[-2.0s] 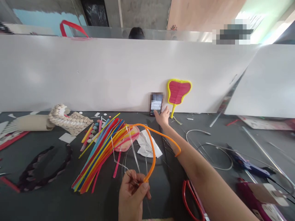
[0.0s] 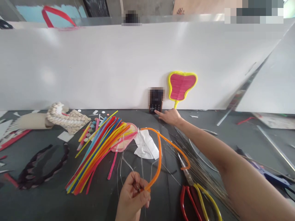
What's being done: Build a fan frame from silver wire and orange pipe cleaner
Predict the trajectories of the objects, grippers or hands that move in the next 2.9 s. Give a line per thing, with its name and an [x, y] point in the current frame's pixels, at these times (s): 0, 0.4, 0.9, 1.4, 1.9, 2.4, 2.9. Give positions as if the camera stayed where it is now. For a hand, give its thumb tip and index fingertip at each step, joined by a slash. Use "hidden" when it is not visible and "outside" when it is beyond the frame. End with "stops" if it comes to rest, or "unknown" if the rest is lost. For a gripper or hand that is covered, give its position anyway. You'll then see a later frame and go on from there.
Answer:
silver wire frame with orange pipe cleaner: [147, 162] [147, 162] [147, 163] [147, 162] [148, 161] [149, 160] [158, 149]
left hand: [150, 189]/[138, 185] [149, 188]/[138, 184] [150, 189]/[138, 185] [149, 188]/[139, 184] [150, 188]/[139, 185] [152, 188]/[140, 182] [161, 175]/[151, 170]
right hand: [159, 118]/[156, 111] [155, 113]/[153, 104] [156, 117]/[153, 109] [155, 117]/[152, 109] [157, 120]/[156, 111] [169, 136]/[166, 132] [170, 131]/[167, 122]

